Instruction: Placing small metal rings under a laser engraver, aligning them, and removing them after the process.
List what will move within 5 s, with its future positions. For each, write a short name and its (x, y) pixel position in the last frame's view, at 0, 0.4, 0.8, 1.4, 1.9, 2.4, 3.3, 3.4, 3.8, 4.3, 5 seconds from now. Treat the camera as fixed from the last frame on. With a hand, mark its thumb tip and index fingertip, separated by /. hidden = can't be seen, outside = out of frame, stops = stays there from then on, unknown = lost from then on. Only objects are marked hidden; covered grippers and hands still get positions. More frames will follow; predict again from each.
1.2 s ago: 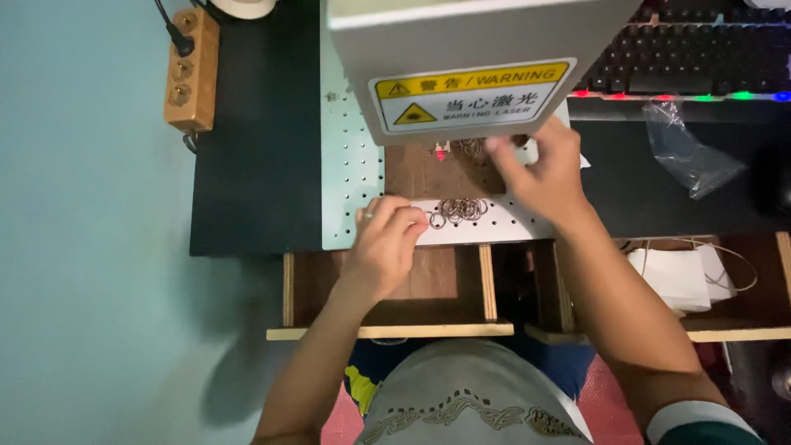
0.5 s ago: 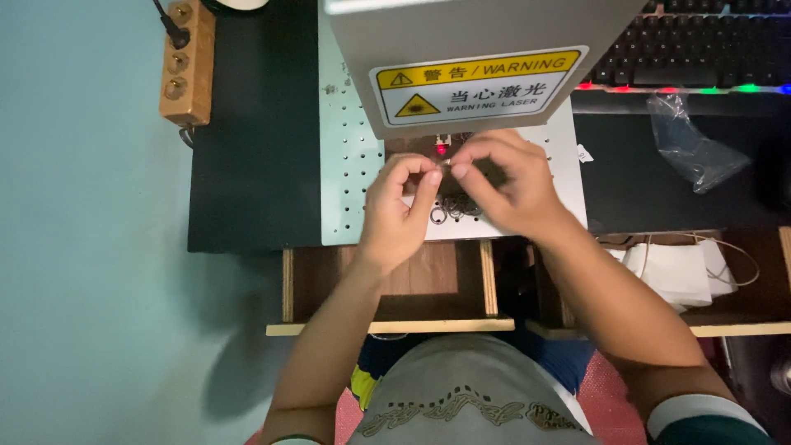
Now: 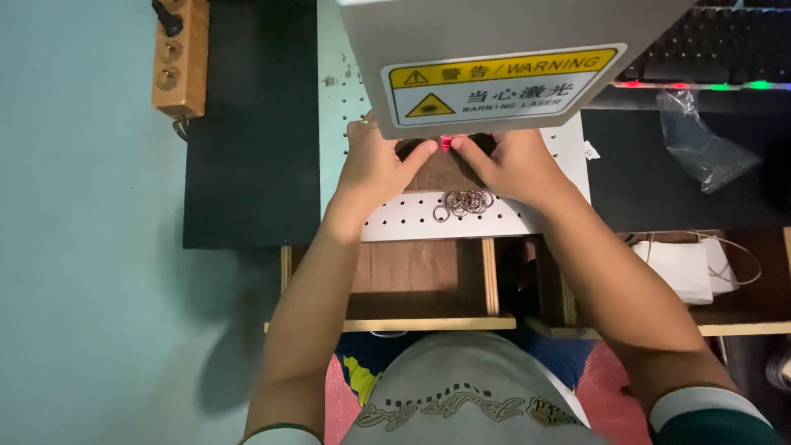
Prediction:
left hand: (430, 143)/(424, 121) (436, 140)/(431, 120) (435, 140)/(431, 121) (433, 140)/(430, 122) (417, 173)/(392, 130) (416, 196)/(382, 131) (414, 193)/(387, 128) (414, 194)/(387, 127) (414, 192)/(387, 126) (418, 196)/(379, 133) (416, 200)/(379, 128)
right hand: (457, 141)/(459, 131) (461, 141)/(466, 130) (471, 151)/(470, 144) (467, 155)/(473, 147) (497, 165)/(507, 132) (493, 195)/(515, 138) (498, 198)/(522, 144) (499, 199)/(523, 145) (501, 199)/(525, 143) (504, 199)/(526, 143) (513, 193)/(536, 139)

